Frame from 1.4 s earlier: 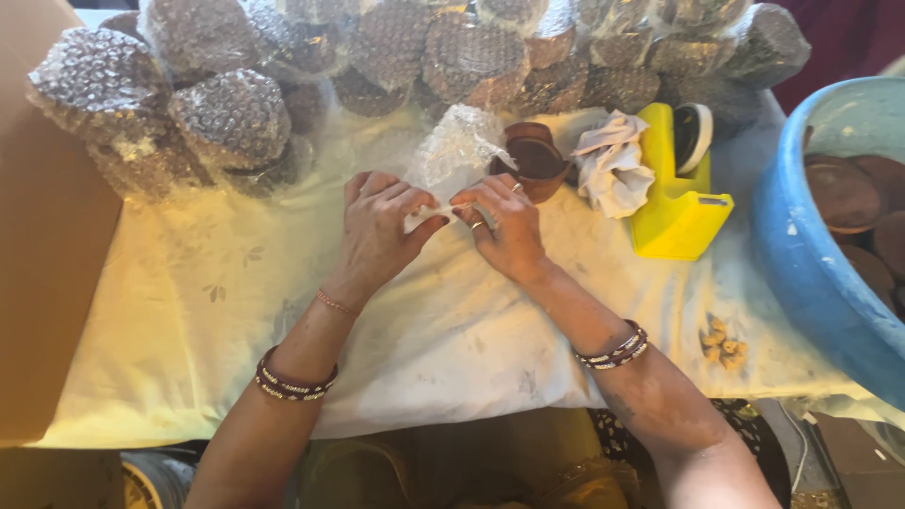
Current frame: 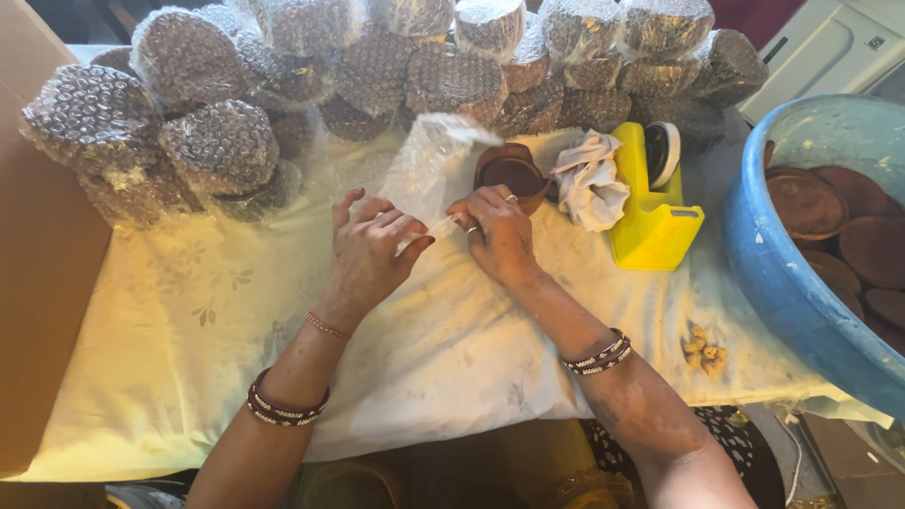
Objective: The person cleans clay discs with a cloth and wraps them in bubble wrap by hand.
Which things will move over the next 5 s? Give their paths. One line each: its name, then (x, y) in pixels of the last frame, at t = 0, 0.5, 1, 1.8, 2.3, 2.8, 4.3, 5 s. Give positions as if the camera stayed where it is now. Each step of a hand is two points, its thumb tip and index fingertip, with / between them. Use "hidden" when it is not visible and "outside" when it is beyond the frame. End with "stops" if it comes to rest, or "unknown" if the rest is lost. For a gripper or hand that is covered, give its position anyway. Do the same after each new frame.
clear bubble wrap sheet: (431, 167) (426, 167) (399, 152) (384, 171) (396, 195) (380, 178) (412, 190) (409, 216)
brown clay disc: (511, 175) (511, 175) (511, 175) (511, 175) (511, 175) (507, 183) hidden (445, 274)
left hand: (429, 241)/(419, 237) (424, 234)/(418, 233) (443, 248)/(434, 253) (439, 243)/(428, 239) (453, 257)/(447, 258) (349, 181)/(336, 185) (463, 297)/(460, 294) (378, 302)/(372, 279)
right hand: (464, 220)/(453, 214) (452, 237)/(447, 222) (485, 218)/(473, 205) (477, 229)/(458, 211) (489, 212)/(482, 198) (500, 190)/(520, 166) (442, 235)/(435, 199) (432, 257)/(438, 191)

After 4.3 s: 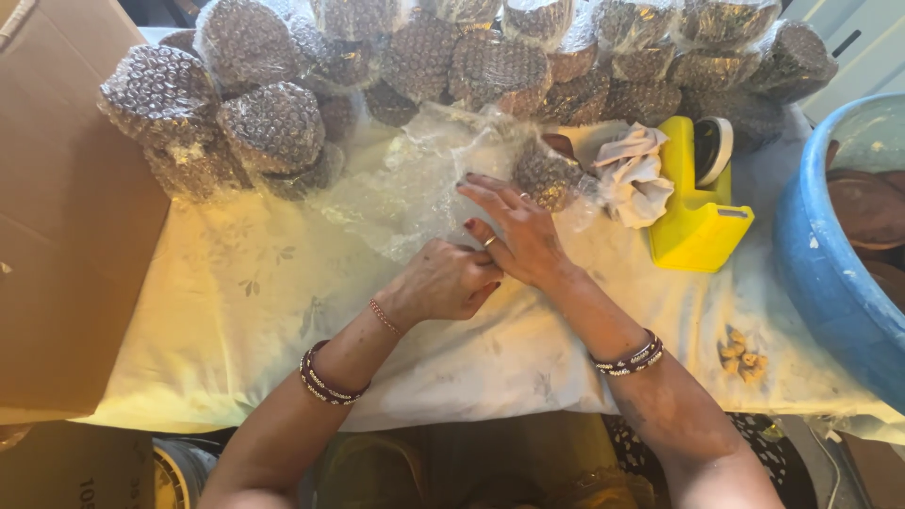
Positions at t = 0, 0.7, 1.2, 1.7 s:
clear bubble wrap sheet: (445, 177) (441, 202) (443, 216) (450, 220)
left hand: (489, 285)/(486, 281) (407, 283)/(402, 261) (465, 260)/(465, 243) (431, 190)/(421, 155)
right hand: (472, 222)/(467, 187) (461, 244)/(470, 179) (452, 290)/(443, 225) (461, 284)/(443, 231)

